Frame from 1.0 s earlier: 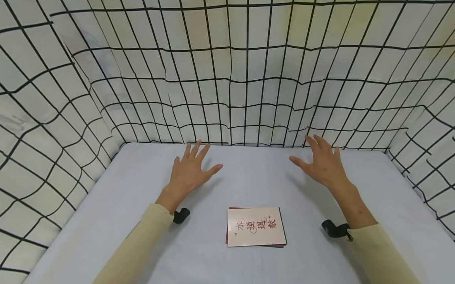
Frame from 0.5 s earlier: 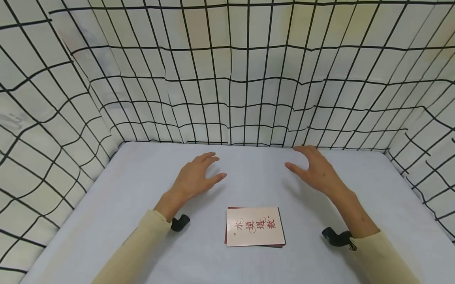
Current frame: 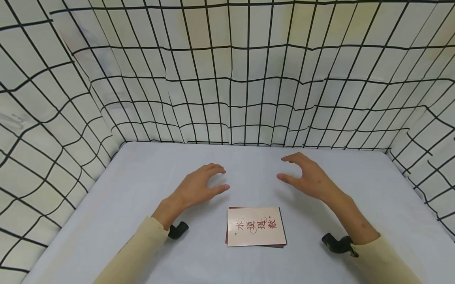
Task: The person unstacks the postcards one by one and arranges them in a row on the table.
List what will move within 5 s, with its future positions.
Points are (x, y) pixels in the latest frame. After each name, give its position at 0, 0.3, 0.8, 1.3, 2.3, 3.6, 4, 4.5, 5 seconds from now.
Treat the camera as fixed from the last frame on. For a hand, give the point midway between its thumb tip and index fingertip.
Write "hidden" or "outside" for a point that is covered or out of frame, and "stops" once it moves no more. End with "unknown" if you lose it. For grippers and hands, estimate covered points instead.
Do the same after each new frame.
pale pink postcard with red characters: (256, 226) (256, 226) (256, 226) (256, 226) (256, 226) (255, 226) (254, 222) (253, 213) (249, 202)
left hand: (219, 180) (222, 190) (225, 201) (226, 207) (228, 218) (228, 226) (228, 223) (228, 215) (224, 206)
right hand: (271, 168) (267, 176) (262, 186) (259, 195) (254, 217) (254, 227) (253, 221) (252, 211) (251, 203)

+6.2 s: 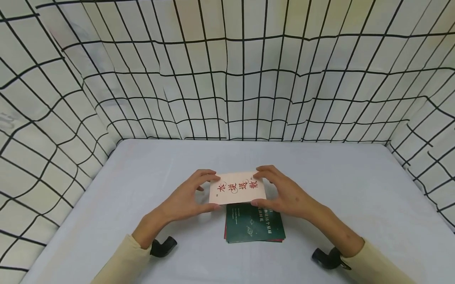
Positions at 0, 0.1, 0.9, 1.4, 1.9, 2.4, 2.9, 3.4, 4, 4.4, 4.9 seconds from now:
pale pink postcard with red characters: (237, 188) (237, 187) (225, 178) (218, 172) (213, 171) (207, 167) (202, 162) (192, 160) (186, 158) (181, 158) (175, 156)
left hand: (211, 193) (210, 191) (198, 181) (191, 175) (186, 173) (180, 168) (175, 165) (165, 160) (159, 159) (155, 158) (152, 158)
right hand: (243, 190) (242, 190) (232, 181) (225, 175) (223, 171) (216, 169) (216, 163) (206, 163) (200, 161) (194, 160) (188, 159)

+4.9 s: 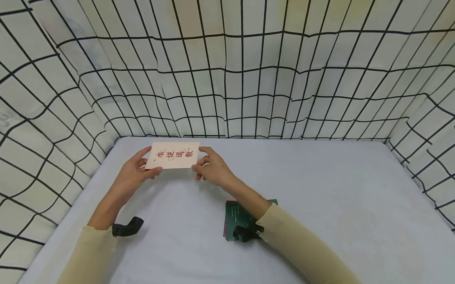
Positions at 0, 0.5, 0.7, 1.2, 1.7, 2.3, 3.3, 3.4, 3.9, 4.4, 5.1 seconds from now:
pale pink postcard with red characters: (173, 155) (171, 157) (169, 157) (163, 158) (154, 159) (145, 163) (134, 167) (133, 167) (130, 168) stops
left hand: (150, 157) (148, 160) (147, 161) (139, 161) (131, 162) (119, 167) (106, 173) (105, 175) (100, 176) stops
right hand: (187, 157) (184, 158) (183, 160) (175, 163) (166, 167) (156, 171) (144, 176) (142, 177) (139, 175) (137, 178) (140, 175)

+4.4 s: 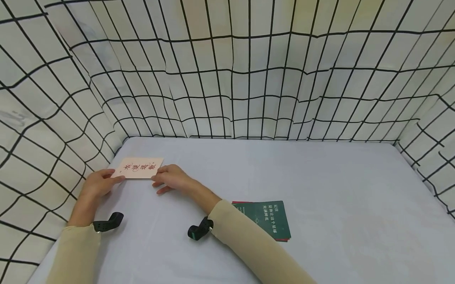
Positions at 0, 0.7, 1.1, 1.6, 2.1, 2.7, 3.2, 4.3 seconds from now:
left hand: (108, 174) (109, 172) (123, 162) (145, 157) (159, 158) (180, 167) (200, 177) (225, 201)
right hand: (145, 177) (147, 174) (154, 169) (174, 161) (184, 165) (216, 167) (235, 173) (256, 191)

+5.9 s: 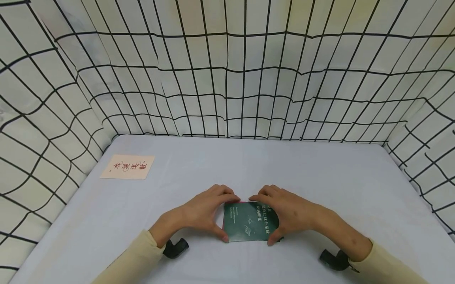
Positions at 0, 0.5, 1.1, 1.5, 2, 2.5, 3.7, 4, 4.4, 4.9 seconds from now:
green postcard with vertical text and planet drawing: (251, 221) (251, 221) (251, 220) (251, 217) (251, 208) (247, 198) (235, 175) (234, 173) (231, 171) (222, 168)
left hand: (227, 219) (226, 219) (227, 218) (227, 217) (228, 208) (223, 198) (205, 177) (202, 177) (199, 176) (191, 175)
right hand: (248, 221) (248, 219) (249, 219) (249, 213) (251, 205) (249, 194) (251, 169) (249, 166) (247, 164) (237, 165)

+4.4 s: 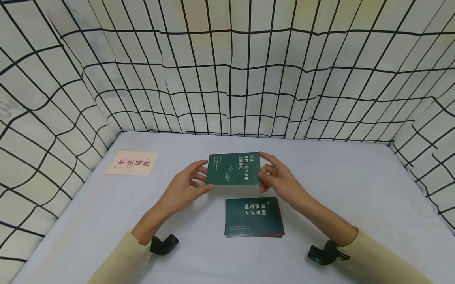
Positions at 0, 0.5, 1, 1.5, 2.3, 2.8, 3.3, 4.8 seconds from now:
green postcard with vertical text and planet drawing: (234, 169) (225, 166) (221, 164) (215, 160) (205, 159) (198, 159) (192, 158) (181, 160)
left hand: (202, 174) (194, 172) (189, 170) (184, 168) (174, 167) (167, 167) (160, 166) (151, 168)
right hand: (250, 162) (240, 163) (235, 164) (229, 163) (218, 162) (211, 163) (203, 161) (193, 164)

